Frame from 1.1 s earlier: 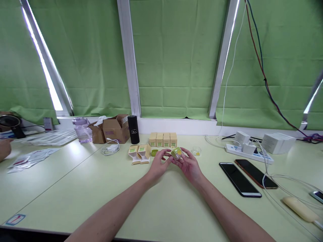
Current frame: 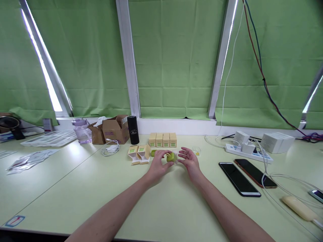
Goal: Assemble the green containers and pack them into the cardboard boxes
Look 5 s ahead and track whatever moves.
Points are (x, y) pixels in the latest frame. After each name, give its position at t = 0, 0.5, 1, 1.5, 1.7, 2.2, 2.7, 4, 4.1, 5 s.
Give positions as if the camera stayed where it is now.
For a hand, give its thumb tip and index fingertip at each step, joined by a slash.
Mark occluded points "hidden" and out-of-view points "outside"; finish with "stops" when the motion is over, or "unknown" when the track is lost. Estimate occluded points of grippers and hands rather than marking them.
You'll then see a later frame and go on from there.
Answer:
clear container with green lid: (171, 157) (171, 164) (171, 167) stops
small tan cardboard box with green label: (143, 153) (143, 153) (143, 153) (142, 148) (143, 149) (146, 146) (166, 143) (172, 156) (171, 159) (164, 153)
left hand: (173, 163)/(172, 154) (174, 170)/(174, 161) (164, 154)/(162, 153) (150, 154)/(148, 158) (149, 156)/(147, 159) (148, 154)/(150, 157) (166, 156)/(170, 157) (167, 158)/(168, 146) (168, 160)/(168, 148) (169, 158)/(163, 147)
right hand: (182, 161)/(182, 149) (182, 160)/(184, 150) (182, 160)/(184, 150) (182, 160)/(183, 150) (182, 160)/(183, 150) (182, 159)/(182, 150) (176, 154)/(178, 150) (176, 162)/(176, 148) (178, 163)/(176, 150) (180, 160)/(180, 147)

